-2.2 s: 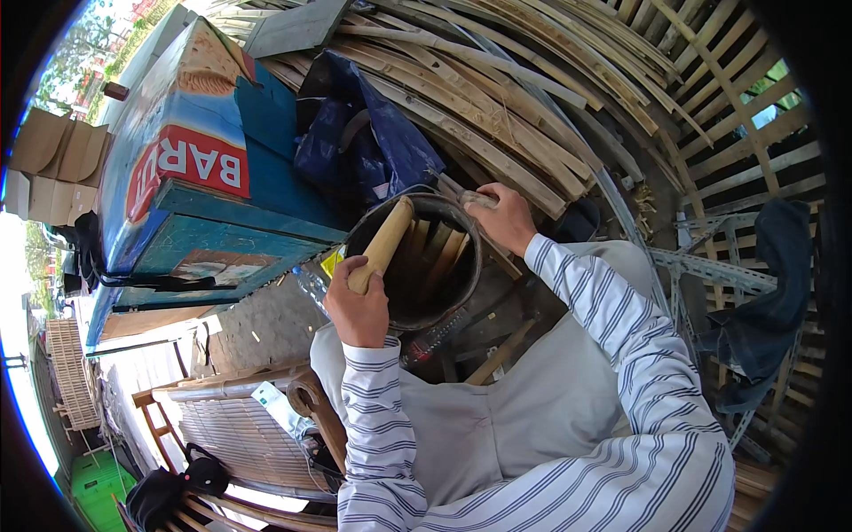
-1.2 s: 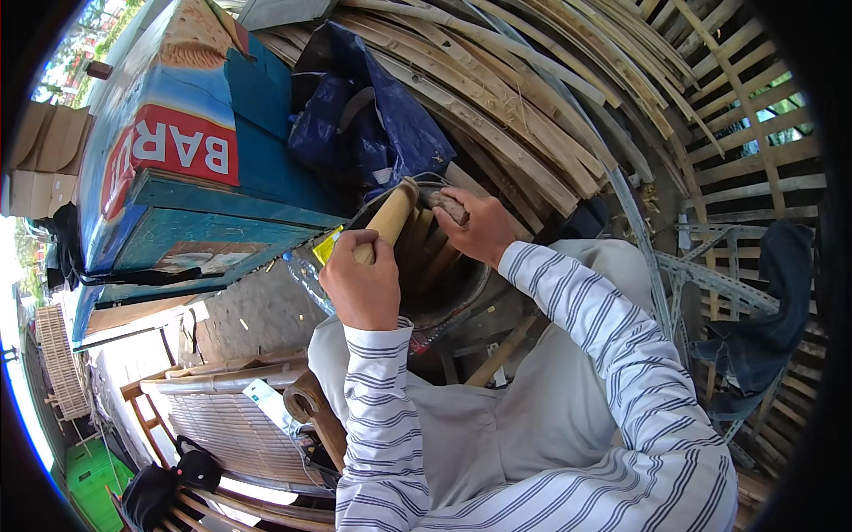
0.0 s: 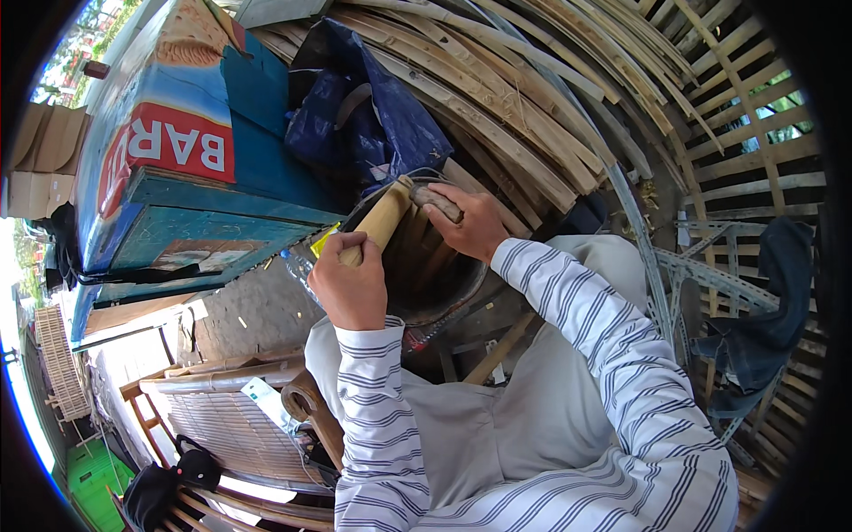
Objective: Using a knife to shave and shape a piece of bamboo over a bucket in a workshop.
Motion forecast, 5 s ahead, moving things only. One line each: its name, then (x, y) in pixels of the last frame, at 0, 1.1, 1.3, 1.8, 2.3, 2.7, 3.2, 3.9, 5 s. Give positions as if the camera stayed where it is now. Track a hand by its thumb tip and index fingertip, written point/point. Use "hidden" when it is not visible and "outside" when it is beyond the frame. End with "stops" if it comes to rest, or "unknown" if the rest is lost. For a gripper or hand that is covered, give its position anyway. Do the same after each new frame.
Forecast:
knife with wooden handle: (422, 194) (426, 205) (425, 214) (436, 206) (431, 207) (429, 204) (423, 197) (430, 195) (426, 190)
left hand: (363, 238)/(359, 238) (356, 258)/(352, 257) (352, 254)/(350, 255) (346, 252)/(344, 254) (342, 253)/(339, 253) (353, 252)/(352, 254) stops
right hand: (431, 207)/(434, 190) (435, 223)/(440, 198) (433, 233)/(436, 205) (445, 228)/(453, 201) (435, 220)/(450, 212) (429, 217)/(440, 206) (426, 209)/(439, 204) (428, 207)/(442, 200) (425, 202)/(441, 196)

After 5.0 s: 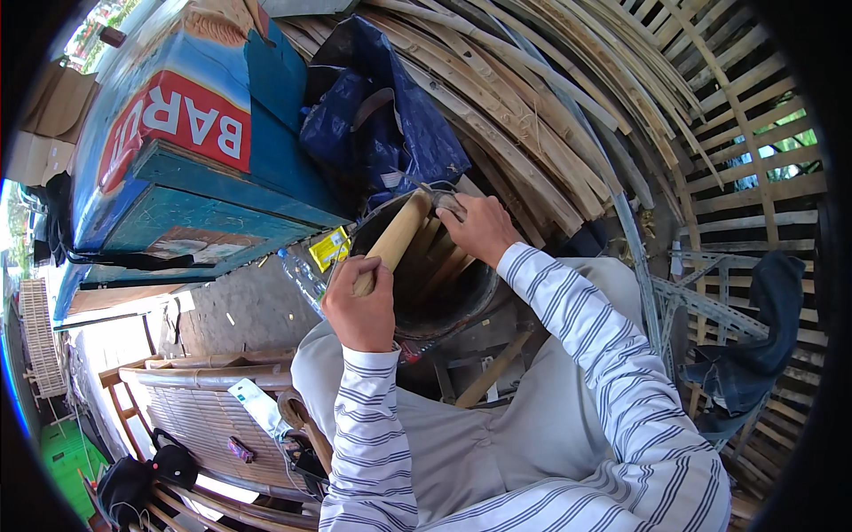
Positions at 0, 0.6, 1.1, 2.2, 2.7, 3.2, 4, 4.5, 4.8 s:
short bamboo tube: (393, 243) (396, 241) (396, 241) (402, 241) (402, 240) (402, 239) (405, 240) (410, 235) (401, 240)
left hand: (374, 262)/(370, 259) (384, 267)/(378, 263) (389, 270)/(383, 264) (394, 273)/(390, 264) unknown

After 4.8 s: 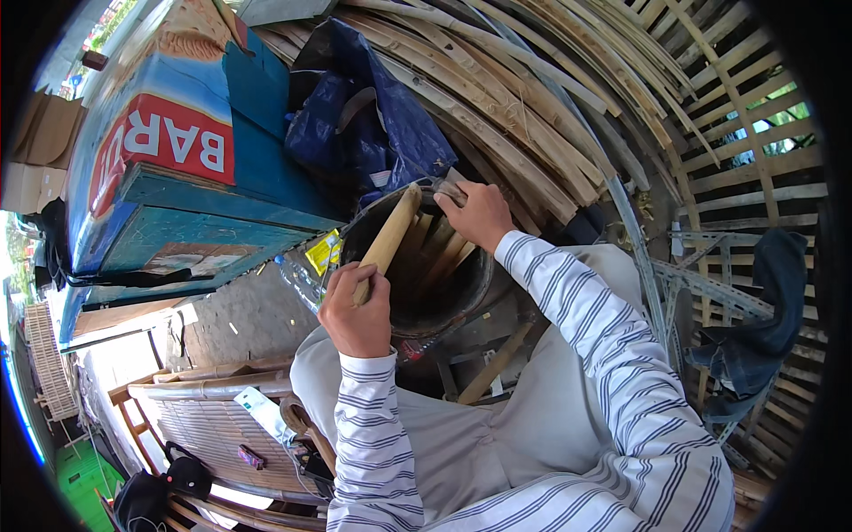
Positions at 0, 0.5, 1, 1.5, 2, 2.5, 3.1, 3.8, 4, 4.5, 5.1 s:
short bamboo tube: (386, 242) (382, 245) (388, 240) (386, 241) (391, 239) (391, 239) (395, 233) (387, 241) (386, 238) (387, 241) (365, 251)
knife with wooden handle: (442, 188) (450, 190) (450, 203) (446, 206) (447, 201) (451, 198) (451, 199) (459, 197) (448, 208) (429, 209) (442, 194)
left hand: (374, 273)/(368, 266) (373, 279)/(356, 264) (373, 263)/(371, 256) (369, 267)/(369, 262) (372, 265)/(372, 260) (373, 265)/(373, 260) (388, 262)/(377, 253) (382, 269)/(371, 251) (378, 264)/(369, 251) (376, 263)/(372, 254) (345, 286)/(337, 266)
right hand: (440, 199)/(456, 200) (450, 198)/(464, 201) (451, 218)/(465, 208) (447, 221)/(462, 219) (447, 211)/(460, 207) (444, 213)/(458, 209) (453, 211)/(465, 208) (461, 211)/(472, 209) (449, 218)/(459, 220) (431, 220)/(445, 217) (439, 208)/(454, 206)

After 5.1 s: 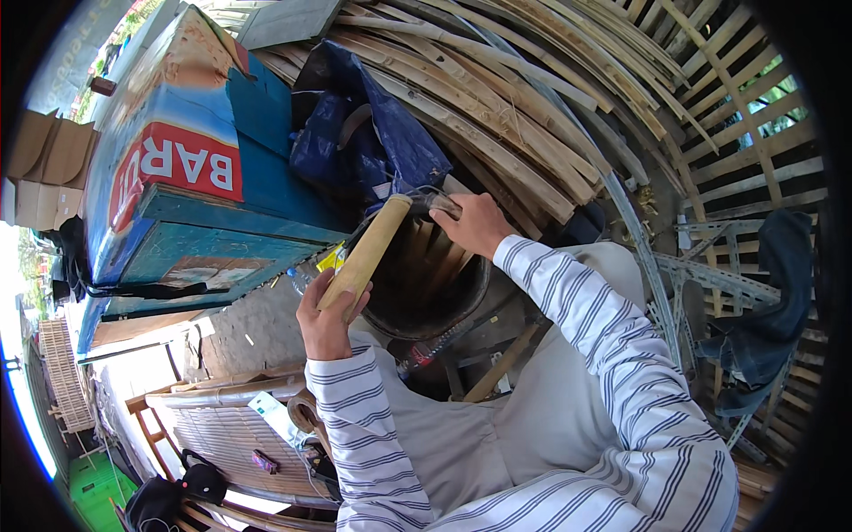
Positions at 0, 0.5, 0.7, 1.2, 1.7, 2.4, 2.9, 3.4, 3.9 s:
short bamboo tube: (365, 257) (401, 267) (422, 272) (465, 286) stops
knife with wooden handle: (437, 201) (524, 204) (512, 178) (517, 217) (494, 256) (478, 261) (486, 263) (493, 260) (505, 230)
left hand: (346, 290)/(340, 272) (395, 313)/(394, 296) (430, 320)/(435, 286) (468, 297)/(473, 295) (462, 288)/(467, 294) (461, 290)/(472, 299) (462, 291)/(472, 305) stops
right hand: (435, 215)/(450, 212) (525, 219)/(530, 232) (511, 193)/(522, 212) (513, 227)/(526, 214) (501, 266)/(511, 247) (488, 276)/(494, 252) (494, 270)/(502, 248) (501, 276)/(505, 250) (512, 245)/(526, 233)

